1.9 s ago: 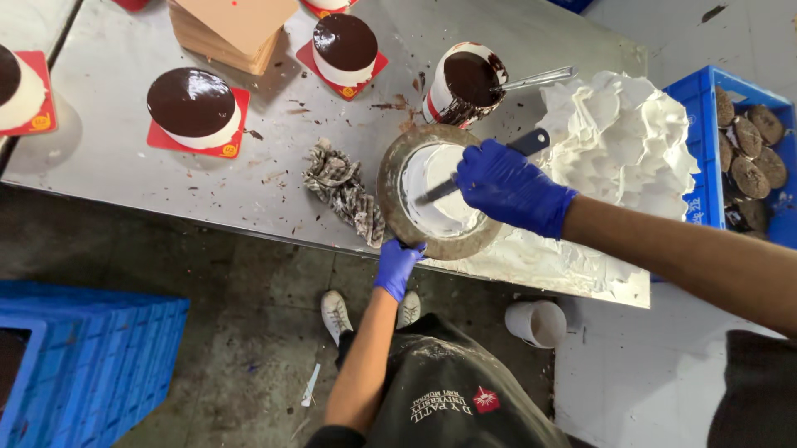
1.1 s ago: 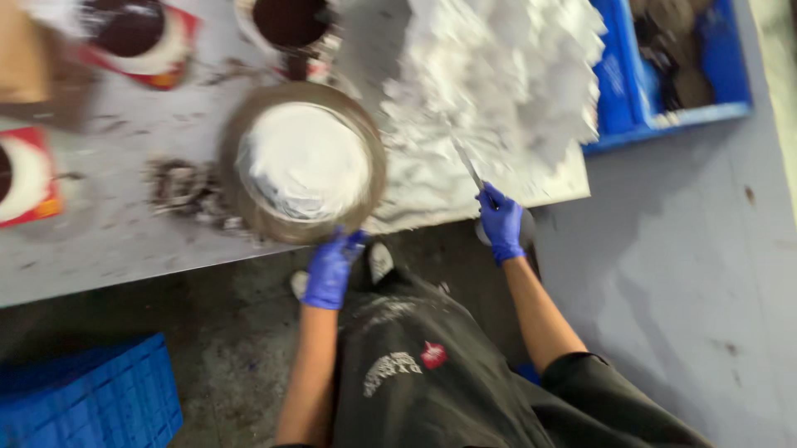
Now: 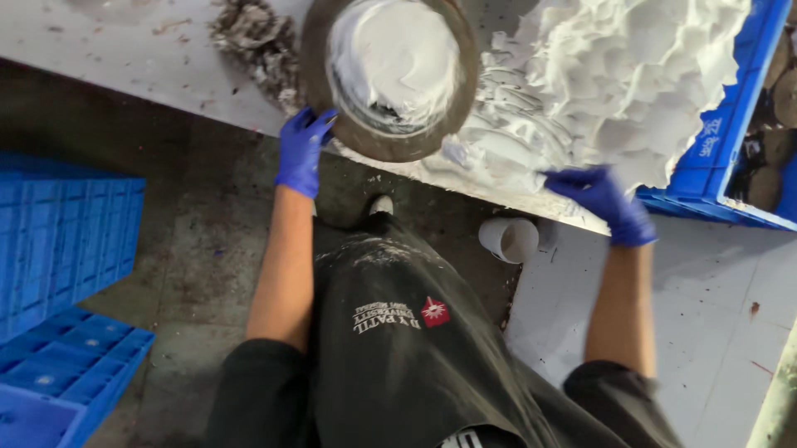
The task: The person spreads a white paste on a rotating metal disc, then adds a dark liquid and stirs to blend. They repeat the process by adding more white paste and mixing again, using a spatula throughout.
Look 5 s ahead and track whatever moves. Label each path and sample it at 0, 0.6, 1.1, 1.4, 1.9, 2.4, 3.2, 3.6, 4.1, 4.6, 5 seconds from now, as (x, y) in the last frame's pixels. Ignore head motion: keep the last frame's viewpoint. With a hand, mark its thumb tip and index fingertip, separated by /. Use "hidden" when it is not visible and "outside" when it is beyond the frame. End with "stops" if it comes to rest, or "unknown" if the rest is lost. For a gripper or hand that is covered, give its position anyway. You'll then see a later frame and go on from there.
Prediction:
round metal turntable: (390, 72) (395, 78) (399, 79) (394, 83) (389, 84) (390, 89) (382, 63) (386, 63) (386, 63) (386, 63) (379, 65)
white frosted round cake: (396, 56) (402, 65) (409, 67) (403, 68) (400, 70) (398, 76) (390, 51) stops
long metal spatula: (536, 177) (381, 51) (392, 53) (398, 54) (417, 81) (433, 92) (486, 180) (478, 189) (426, 167) (467, 168) (470, 230)
left hand: (333, 110)/(330, 101) (393, 138)/(389, 128) (384, 133)/(377, 124) (356, 98)/(354, 96) (373, 121)/(367, 100) (363, 119)/(356, 109) (305, 24)/(307, 22) (506, 246)/(511, 250) (552, 257)/(554, 258) (341, 155)/(351, 156) (326, 6)/(319, 15)
right hand: (546, 186)/(540, 170) (393, 52)/(401, 49) unknown

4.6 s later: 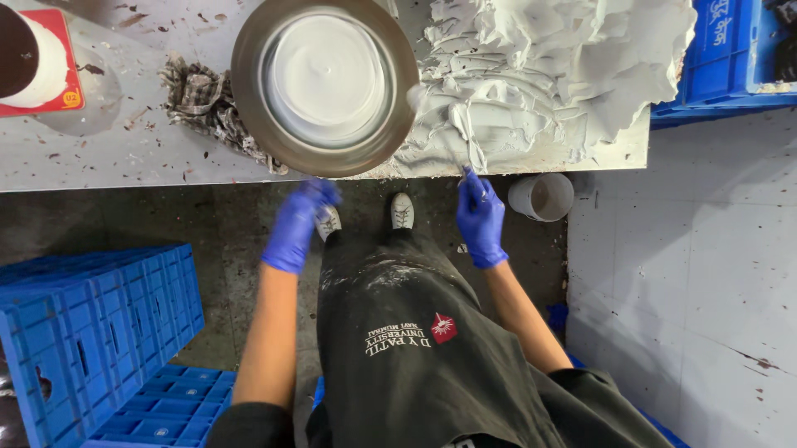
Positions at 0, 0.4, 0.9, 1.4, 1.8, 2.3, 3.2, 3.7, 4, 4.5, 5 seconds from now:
long metal spatula: (451, 149) (478, 208) (446, 136) (376, 137) (367, 140) (360, 140) (462, 169) (438, 162) (435, 223) (424, 115) (300, 195)
left hand: (320, 182)/(333, 178) (258, 47)/(259, 57) (469, 239)/(472, 245) (417, 223)/(423, 212) (407, 216)/(415, 205) (400, 217)/(408, 205) (376, 215)/(384, 219) (362, 206)/(371, 211) (327, 208)/(337, 210) (438, 195)/(432, 190) (362, 219)/(362, 232)
right hand: (460, 188)/(464, 168) (490, 240)/(491, 219) (459, 175)/(456, 153) (396, 196)/(392, 166) (384, 205)/(382, 170) (375, 209)/(375, 171) (456, 210)/(464, 188) (441, 181)/(434, 185) (437, 232)/(430, 245) (531, 202)/(544, 158) outside

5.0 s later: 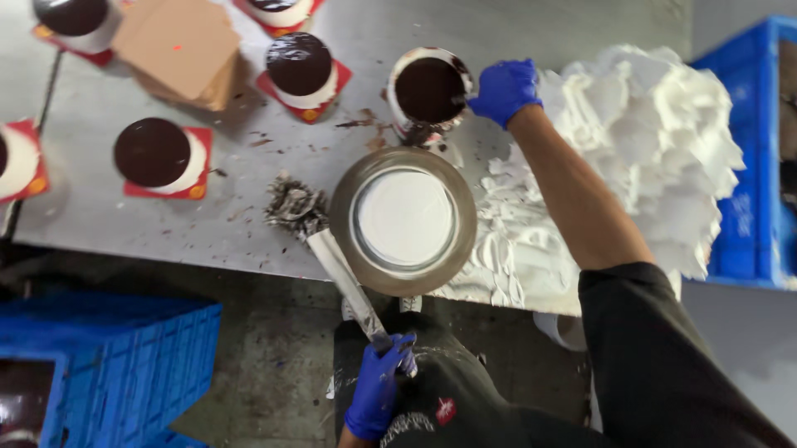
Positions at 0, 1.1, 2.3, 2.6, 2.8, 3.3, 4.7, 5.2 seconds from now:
long metal spatula: (359, 302) (308, 265) (317, 263) (290, 278) (294, 276) (371, 229) (340, 217) (334, 252)
metal ladle: (471, 96) (507, 132) (482, 186) (475, 121) (470, 80) (490, 96) stops
stained checkered cloth: (298, 207) (298, 207) (298, 207) (298, 207) (298, 207) (298, 207) (316, 231) (317, 213)
left hand: (408, 336)/(406, 348) (343, 264)/(345, 261) (351, 270)/(343, 272) (314, 297)/(314, 296) (316, 299)/(317, 292) (330, 259)/(326, 248) (300, 237)/(299, 225) (308, 199)/(306, 186)
right hand: (467, 97)/(486, 78) (568, 127)/(568, 108) (550, 181)/(562, 168) unknown

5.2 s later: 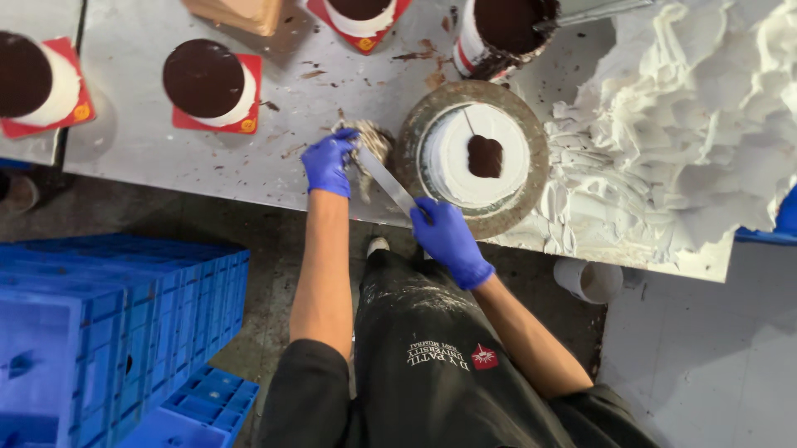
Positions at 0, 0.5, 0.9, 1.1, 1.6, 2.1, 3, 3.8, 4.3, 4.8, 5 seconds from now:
round metal turntable: (471, 161) (471, 160) (463, 160) (463, 160) (462, 159) (463, 159) (462, 160) (452, 163) (436, 161) (486, 158) (486, 158)
white frosted round cake: (479, 154) (479, 156) (469, 154) (470, 155) (470, 154) (470, 156) (468, 157) (458, 160) (435, 161) (487, 156) (487, 156)
long metal spatula: (394, 189) (515, 206) (501, 225) (494, 224) (489, 226) (487, 225) (483, 225) (528, 70) (599, 189) (504, 249) (476, 243)
stained checkered cloth: (370, 149) (357, 115) stops
left hand: (359, 135)/(357, 121) (395, 140)/(396, 142) (447, 274)/(456, 274) (401, 202)/(402, 209) (408, 211)/(406, 219) (417, 222)/(415, 230) (445, 267)/(448, 270) (393, 177)/(393, 171) (409, 165)/(414, 163) (515, 264)/(508, 242) (501, 248)/(495, 229)
right hand: (413, 209)/(411, 209) (515, 260)/(530, 241) (507, 272)/(522, 253) (502, 273)/(515, 253) (498, 274)/(509, 255) (496, 276)/(508, 255) (493, 276)/(504, 255) (538, 113)/(538, 86) (588, 236)/(600, 209) (505, 254)/(518, 230) (467, 251)/(484, 224)

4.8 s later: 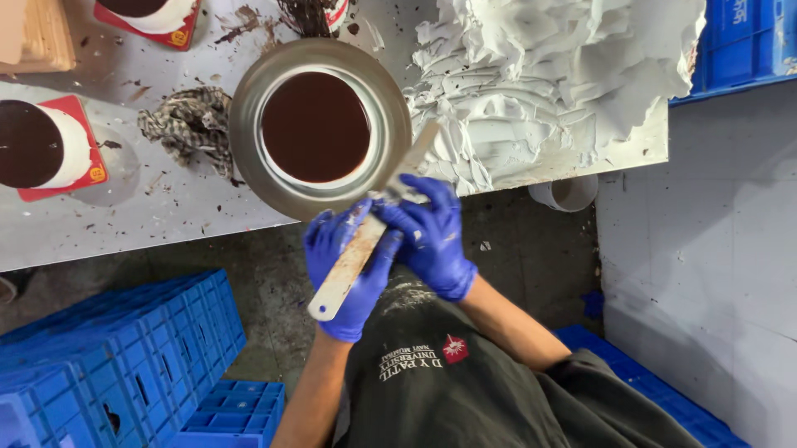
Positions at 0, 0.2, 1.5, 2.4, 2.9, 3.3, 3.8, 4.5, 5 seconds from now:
long metal spatula: (374, 221) (334, 229) (372, 231) (506, 183) (357, 228) (319, 213) (311, 229) (303, 252) (442, 163)
left hand: (389, 235)/(370, 216) (355, 228)/(336, 212) (357, 270)/(349, 241) (360, 215)/(370, 201) (382, 229)/(364, 213) (338, 217)/(315, 199) (326, 235)/(305, 217) (315, 261)/(295, 245) (349, 255)/(348, 239)
right hand: (387, 223)/(379, 198) (348, 233)/(340, 204) (391, 243)/(376, 221) (507, 204)/(513, 175) (370, 226)/(367, 197) (341, 218)/(327, 187) (336, 240)/(317, 207) (323, 254)/(303, 232) (452, 213)/(439, 196)

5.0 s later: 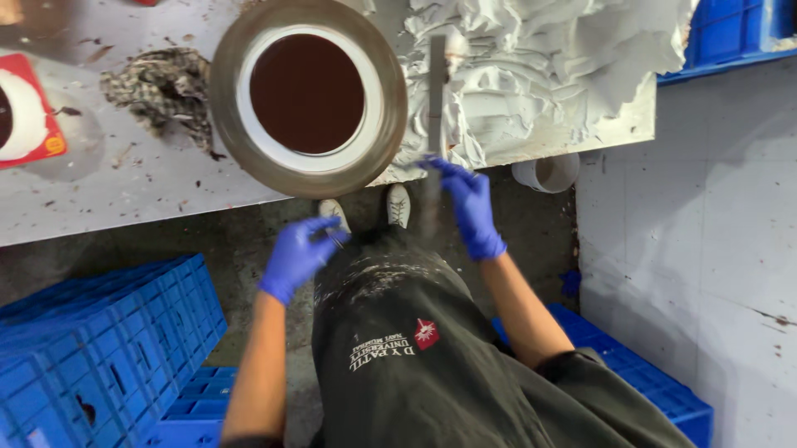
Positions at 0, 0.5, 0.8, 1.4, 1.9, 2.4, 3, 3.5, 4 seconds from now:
white frosted round cake: (306, 93) (303, 96) (307, 93) (307, 93) (307, 93) (307, 93) (307, 93) (304, 92) (290, 88)
long metal spatula: (435, 137) (499, 204) (470, 156) (341, 199) (316, 202) (305, 222) (318, 225) (463, 210) (447, 148)
left hand: (338, 232)/(337, 217) (236, 52)/(239, 65) (437, 229)/(444, 227) (369, 193)/(355, 176) (336, 200)/(317, 182) (323, 223)/(303, 202) (334, 241)/(317, 217) (239, 132)/(243, 125) (345, 198)/(359, 186)
right hand: (444, 188)/(431, 171) (498, 235)/(506, 213) (477, 173)/(469, 142) (348, 200)/(348, 167) (328, 212)/(324, 176) (323, 228)/(307, 195) (341, 232)/(323, 203) (473, 216)/(469, 227) (461, 177)/(461, 170)

